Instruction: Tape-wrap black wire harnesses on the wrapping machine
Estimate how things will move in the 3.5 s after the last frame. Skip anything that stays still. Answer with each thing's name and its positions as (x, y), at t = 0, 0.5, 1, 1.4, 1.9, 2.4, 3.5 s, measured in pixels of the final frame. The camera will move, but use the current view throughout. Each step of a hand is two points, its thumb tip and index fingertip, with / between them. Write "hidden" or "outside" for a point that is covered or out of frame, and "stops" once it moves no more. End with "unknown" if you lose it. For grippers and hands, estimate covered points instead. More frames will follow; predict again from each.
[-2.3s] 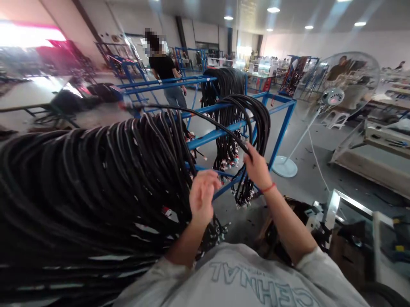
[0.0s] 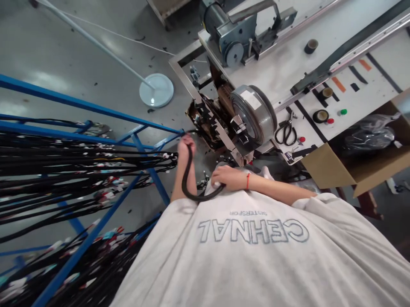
black wire harness with connectors: (186, 188) (206, 158) (195, 151) (188, 147) (247, 157) (273, 151) (229, 125)
left hand: (191, 128)/(200, 134) (198, 164)/(207, 169) (189, 111)/(198, 116) (190, 108)/(200, 119) (232, 170)/(234, 184) (245, 165)/(246, 165) (226, 129)/(228, 127)
right hand: (224, 187)/(215, 186) (197, 138)/(195, 140) (189, 178)/(187, 181) (197, 170)/(196, 167) (287, 116)/(258, 133) (327, 118)/(308, 120) (235, 122)/(237, 116)

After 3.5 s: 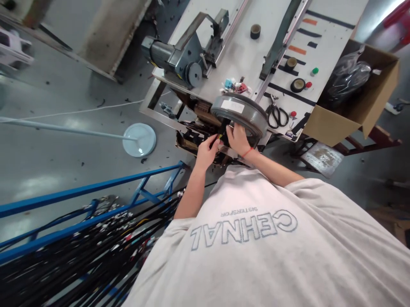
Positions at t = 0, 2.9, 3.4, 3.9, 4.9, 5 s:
black wire harness with connectors: (222, 135) (232, 112) (231, 108) (228, 150) stops
sliding clamp with long gray lever: (277, 47) (256, 87) (269, 58) stops
left hand: (221, 140)/(221, 137) (232, 134)/(232, 128) (235, 137)/(229, 131) (230, 155)/(228, 162) unknown
right hand: (225, 129)/(223, 122) (249, 71)/(251, 83) (268, 72)/(261, 67) (295, 80)/(307, 80) (290, 110)/(309, 107) (288, 115)/(308, 112)

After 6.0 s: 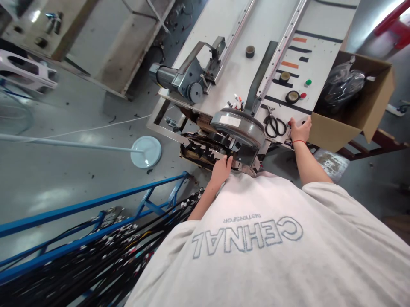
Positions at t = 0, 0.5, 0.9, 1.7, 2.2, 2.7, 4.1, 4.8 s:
black wire harness with connectors: (229, 154) (228, 153) (229, 153) (226, 161) (229, 152) (227, 149) (250, 109) (254, 106)
left hand: (231, 158)/(230, 163) (228, 157)/(226, 161) (228, 158)/(226, 161) (225, 169)/(223, 177) (226, 158)/(227, 163) (223, 153)/(227, 162) (226, 157)/(229, 163) (228, 158)/(230, 165)

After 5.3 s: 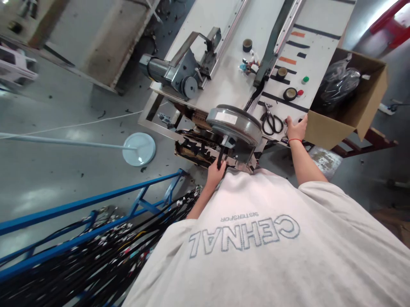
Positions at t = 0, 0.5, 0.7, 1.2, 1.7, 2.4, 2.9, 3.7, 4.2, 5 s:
black wire harness with connectors: (250, 102) (252, 98) (254, 95) (254, 94) (256, 91) (259, 90) (263, 83) (255, 84) (254, 87) (264, 87)
black-handled scissors: (270, 120) (270, 120) (270, 120) (270, 120) (270, 120) (270, 120) (270, 120) (251, 163) (267, 163) (271, 130)
left hand: (225, 163)/(223, 168) (223, 166)/(222, 173) (226, 161)/(227, 166) (226, 160)/(227, 164) (220, 172)/(217, 179) (220, 156)/(224, 162) (220, 137)/(226, 148) (215, 134)/(210, 132) (217, 142)/(213, 153) (240, 147)/(240, 150)
right hand: (287, 117)/(305, 115) (287, 118)/(304, 115) (287, 117)/(305, 115) (288, 117)/(304, 115) (287, 119)/(304, 116) (277, 104)/(285, 98) (211, 100)/(220, 111) (249, 153)/(239, 171) (260, 149)/(261, 169) (288, 92)/(295, 88)

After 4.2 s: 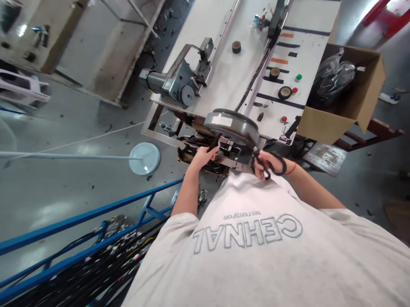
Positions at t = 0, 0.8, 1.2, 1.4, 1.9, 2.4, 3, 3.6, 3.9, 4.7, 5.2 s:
black wire harness with connectors: (249, 90) (258, 88) (255, 95) (255, 94) (257, 91) (252, 89) (252, 90) (254, 96) (252, 96) stops
black-handled scissors: (266, 162) (269, 129) stops
left hand: (217, 146)/(214, 156) (240, 149)/(240, 151) (236, 155)/(234, 150) (231, 158)/(230, 155) (223, 173)/(223, 181) (212, 147)/(218, 156) (216, 148)/(220, 155) (226, 158)/(226, 157) (229, 163)/(230, 168) stops
right hand: (259, 149)/(261, 168) (283, 91)/(290, 86) (284, 93)/(294, 83) (284, 92)/(294, 82) (285, 92)/(295, 82) (244, 137)/(239, 127) (228, 150)/(224, 147) (215, 150)/(208, 140) (273, 121)/(286, 111) (286, 115)/(301, 116) (286, 113)/(299, 114)

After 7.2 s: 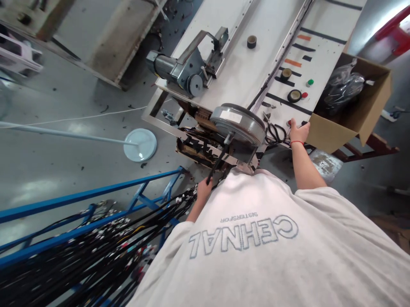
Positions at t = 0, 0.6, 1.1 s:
left hand: (214, 177)/(211, 184) (219, 168)/(217, 175) (226, 157)/(227, 163)

